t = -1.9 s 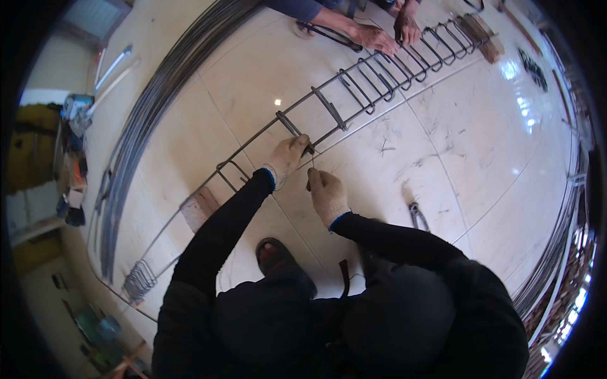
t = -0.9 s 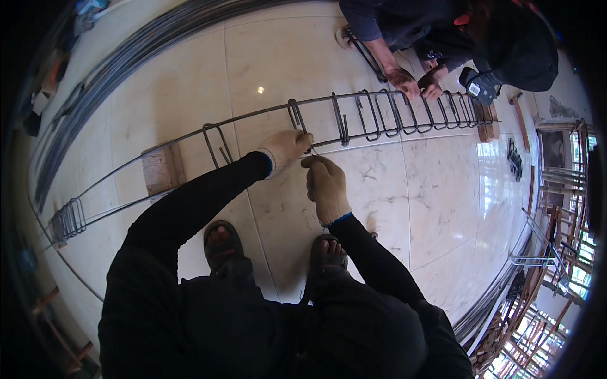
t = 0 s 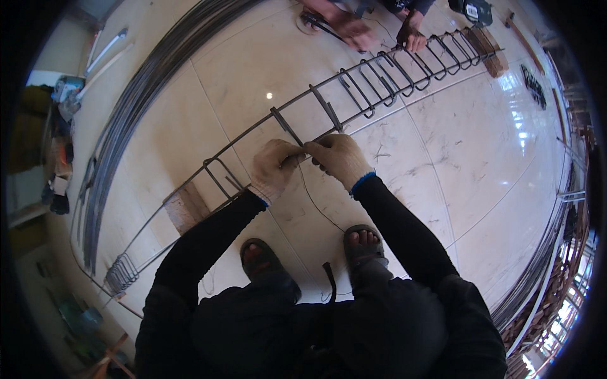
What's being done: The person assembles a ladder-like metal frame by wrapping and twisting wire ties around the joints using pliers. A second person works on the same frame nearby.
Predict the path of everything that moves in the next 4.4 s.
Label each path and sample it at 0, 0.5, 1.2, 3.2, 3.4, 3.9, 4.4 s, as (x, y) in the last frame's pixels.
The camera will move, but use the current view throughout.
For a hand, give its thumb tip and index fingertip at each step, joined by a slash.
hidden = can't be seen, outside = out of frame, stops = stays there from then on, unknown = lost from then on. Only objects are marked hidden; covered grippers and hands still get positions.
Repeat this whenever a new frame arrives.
thin tie wire strand: (314, 203) (311, 206) (320, 217) (334, 233) (319, 207) (331, 228) (329, 211)
left hand: (297, 156)/(300, 151) (294, 149)/(294, 147) (299, 146)/(295, 144) (298, 173)/(292, 173) (288, 166)/(298, 172) (296, 159)/(297, 166) (295, 129)/(288, 138)
right hand: (312, 146)/(316, 154) (310, 157)/(309, 156) (286, 167)/(288, 166) (305, 187)/(307, 190) (310, 150)/(315, 154) (304, 158)/(298, 168) (384, 213)/(397, 199)

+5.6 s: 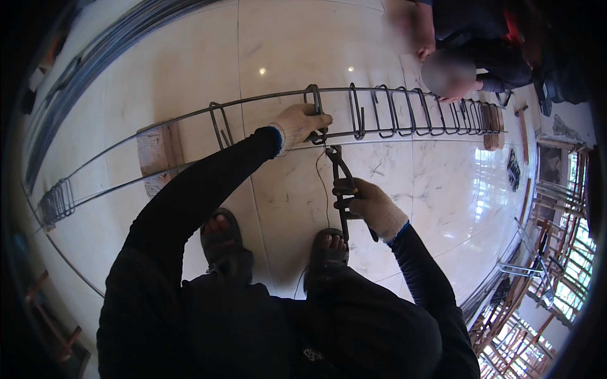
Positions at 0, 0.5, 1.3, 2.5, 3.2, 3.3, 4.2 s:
thin tie wire strand: (326, 208) (326, 208) (326, 208) (314, 231) (326, 220) (322, 221) (313, 231)
left hand: (330, 120)/(322, 125) (336, 121)/(327, 127) (334, 118)/(326, 129) (326, 134)/(334, 153) (338, 162)/(327, 159) (334, 155)/(314, 135) (331, 114)/(308, 102)
right hand: (351, 206)/(337, 185) (355, 198)/(341, 182) (347, 196)/(342, 186) (340, 174)/(330, 182) (348, 215)/(360, 191) (346, 215)/(359, 194) (333, 216)/(343, 194)

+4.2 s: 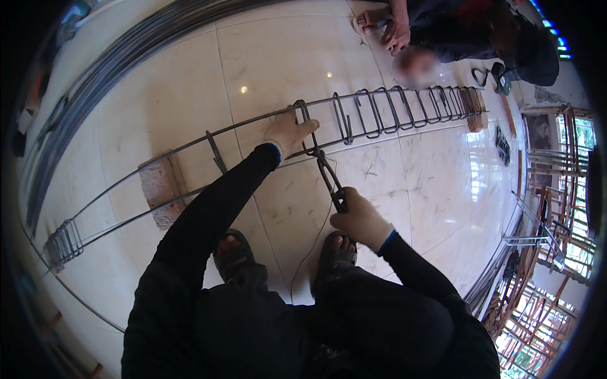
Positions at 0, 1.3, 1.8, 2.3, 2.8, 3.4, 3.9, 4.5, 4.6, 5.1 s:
black long-handled pliers: (333, 188) (333, 189) (332, 191) (332, 190) (335, 189) (337, 188) (348, 176) (342, 186) (342, 187) (352, 175)
thin tie wire strand: (318, 237) (409, 207) (412, 207) (412, 209) (410, 205) (413, 196) (336, 179) (333, 185) (334, 186) (355, 213)
right hand: (334, 220)/(340, 198) (333, 204)/(326, 211) (336, 211)/(320, 203) (339, 212)/(323, 204) (337, 188)/(337, 216) (337, 208)/(345, 196) (351, 196)/(362, 203) (338, 218)/(344, 207) (340, 219)/(349, 207) (367, 191)/(369, 177)

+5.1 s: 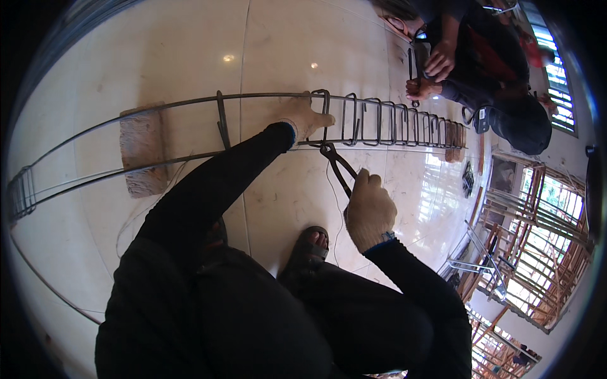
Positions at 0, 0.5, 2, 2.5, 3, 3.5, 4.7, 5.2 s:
black long-handled pliers: (347, 177) (344, 177) (336, 183) (342, 180) (348, 183) (340, 187) (366, 218) (368, 224)
ladder-like rebar frame: (319, 118) (322, 121) (318, 121) (315, 120) (313, 120) (310, 120) (299, 114) (318, 119)
thin tie wire strand: (340, 213) (335, 213) (415, 202) (365, 221) (324, 178) (321, 197) (309, 186) (312, 187)
left hand: (331, 121)/(307, 102) (335, 123)/(311, 103) (333, 125)/(308, 102) (330, 123)/(306, 101) (324, 123)/(309, 104) (318, 123)/(309, 104) (312, 110)/(298, 101) (284, 208)/(291, 182)
right hand: (358, 196)/(363, 183) (354, 202)/(372, 183) (328, 207)/(324, 208) (343, 205)/(357, 191) (342, 200)/(328, 204) (324, 202)/(324, 200) (354, 221)/(358, 217) (363, 207)/(358, 211)

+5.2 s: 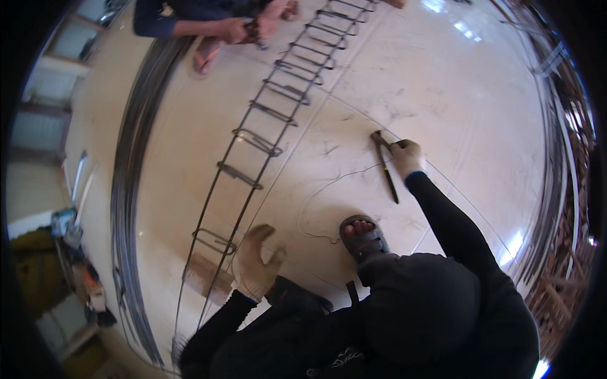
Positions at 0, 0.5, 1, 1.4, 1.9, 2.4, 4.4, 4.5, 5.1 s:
ladder-like rebar frame: (239, 176) (239, 176) (239, 176) (239, 176) (239, 176) (239, 176) (234, 202) (234, 203) (248, 174)
thin tie wire strand: (321, 189) (325, 199) (333, 213) (321, 238) (337, 251) (340, 258) (307, 281) (306, 280) (337, 272)
long looped tie wire: (231, 308) (231, 308) (234, 301) (235, 300) (228, 289) (229, 292) (239, 294) (238, 294) (237, 290)
rectangular steel stirrup: (214, 242) (212, 240) (218, 237) (219, 234) (228, 204) (229, 199) hidden hidden (229, 203)
left hand: (280, 248)/(270, 227) (217, 243)/(180, 216) (230, 250)/(186, 222) (236, 246)/(190, 223) (245, 218)/(196, 185) (248, 210)/(198, 178) (201, 224)/(185, 203) (200, 225)/(184, 203) (204, 222)/(193, 209)
right hand: (390, 144)/(394, 149) (351, 148)/(349, 154) (323, 152)/(323, 159) (314, 146)/(312, 153) (315, 191)/(316, 198) (320, 202)/(323, 202) (268, 206)/(263, 201) (269, 207)/(263, 202) (266, 171)/(264, 163)

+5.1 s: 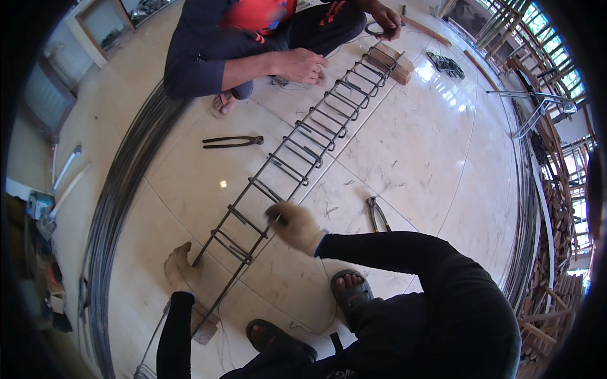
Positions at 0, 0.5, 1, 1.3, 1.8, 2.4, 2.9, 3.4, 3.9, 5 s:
ladder-like rebar frame: (248, 222) (267, 193) (267, 189) (258, 194) (266, 195) (245, 228) stops
thin tie wire strand: (332, 317) (326, 277) (323, 272) (316, 276) (318, 268) (304, 333) (302, 340) (301, 340) (300, 296) (300, 296)
long looped tie wire: (221, 332) (222, 325) (220, 333) (219, 333) (215, 334) (215, 337) (225, 342) (206, 332) (245, 315) (213, 364)
rectangular steel stirrup: (231, 246) (231, 247) (233, 242) (226, 250) (231, 248) (208, 279) (187, 308) stops
left hand: (196, 260)/(187, 245) (203, 232)/(208, 250) (216, 226)/(211, 239) (216, 227)/(209, 241) (214, 227)/(213, 243) (207, 262)/(202, 259) (255, 316)/(254, 310) (249, 316)/(257, 301) (297, 335)/(309, 319) (280, 276)/(279, 270)
right hand: (272, 221)/(270, 213) (315, 157)/(314, 158) (314, 157)/(316, 153) (321, 160)/(322, 152) (321, 158)/(323, 159) (268, 255)/(260, 254) (248, 289)/(220, 282) (258, 298)/(254, 301) (251, 212)/(247, 221) (264, 312)/(254, 311)

